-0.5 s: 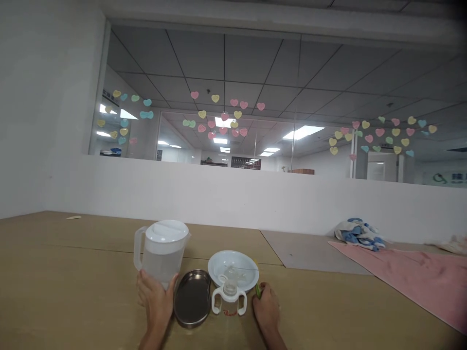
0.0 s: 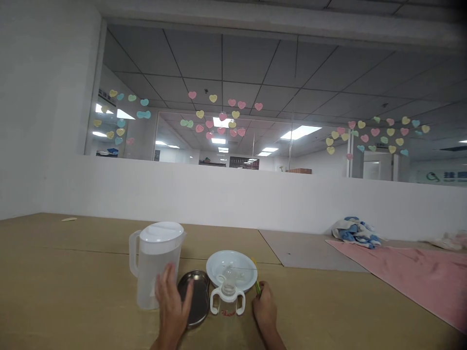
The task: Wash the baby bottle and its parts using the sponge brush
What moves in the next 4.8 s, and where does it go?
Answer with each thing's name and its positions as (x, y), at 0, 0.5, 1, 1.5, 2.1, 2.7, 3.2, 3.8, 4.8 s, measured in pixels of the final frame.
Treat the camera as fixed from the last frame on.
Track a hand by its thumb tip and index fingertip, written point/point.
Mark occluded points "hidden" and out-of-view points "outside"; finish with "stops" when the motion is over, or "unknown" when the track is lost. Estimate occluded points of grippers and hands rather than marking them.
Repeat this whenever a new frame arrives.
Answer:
yellow sponge brush with green handle: (258, 287) (268, 273) (264, 269) (262, 269) (260, 268) (259, 269) (259, 268) (259, 268) (271, 261)
left hand: (188, 281)/(173, 265) (220, 266)/(224, 265) (234, 285)/(237, 286) (230, 280)/(232, 276) (233, 283)/(234, 280) (228, 284)/(233, 285) (225, 270)/(226, 271) (230, 281)/(227, 279) (218, 268)/(221, 265)
right hand: (264, 298)/(259, 285) (270, 291)/(272, 282) (268, 288)/(268, 283) (267, 288)/(266, 283) (266, 289)/(264, 284) (264, 287)/(262, 284) (264, 286)/(262, 283) (263, 287)/(263, 284) (268, 280)/(272, 274)

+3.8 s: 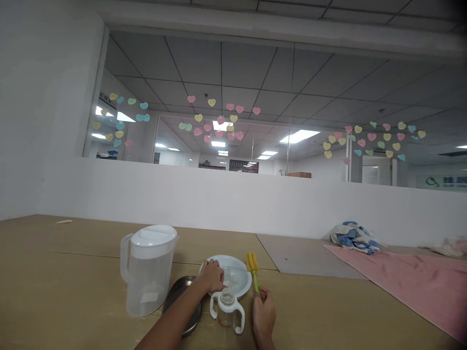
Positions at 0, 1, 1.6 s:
yellow sponge brush with green handle: (254, 273) (266, 266) (232, 270)
left hand: (224, 287)/(221, 285) (211, 273)/(215, 270) (211, 279)/(211, 277)
right hand: (258, 294)/(258, 290) (262, 287)/(267, 280) (240, 290)/(238, 282)

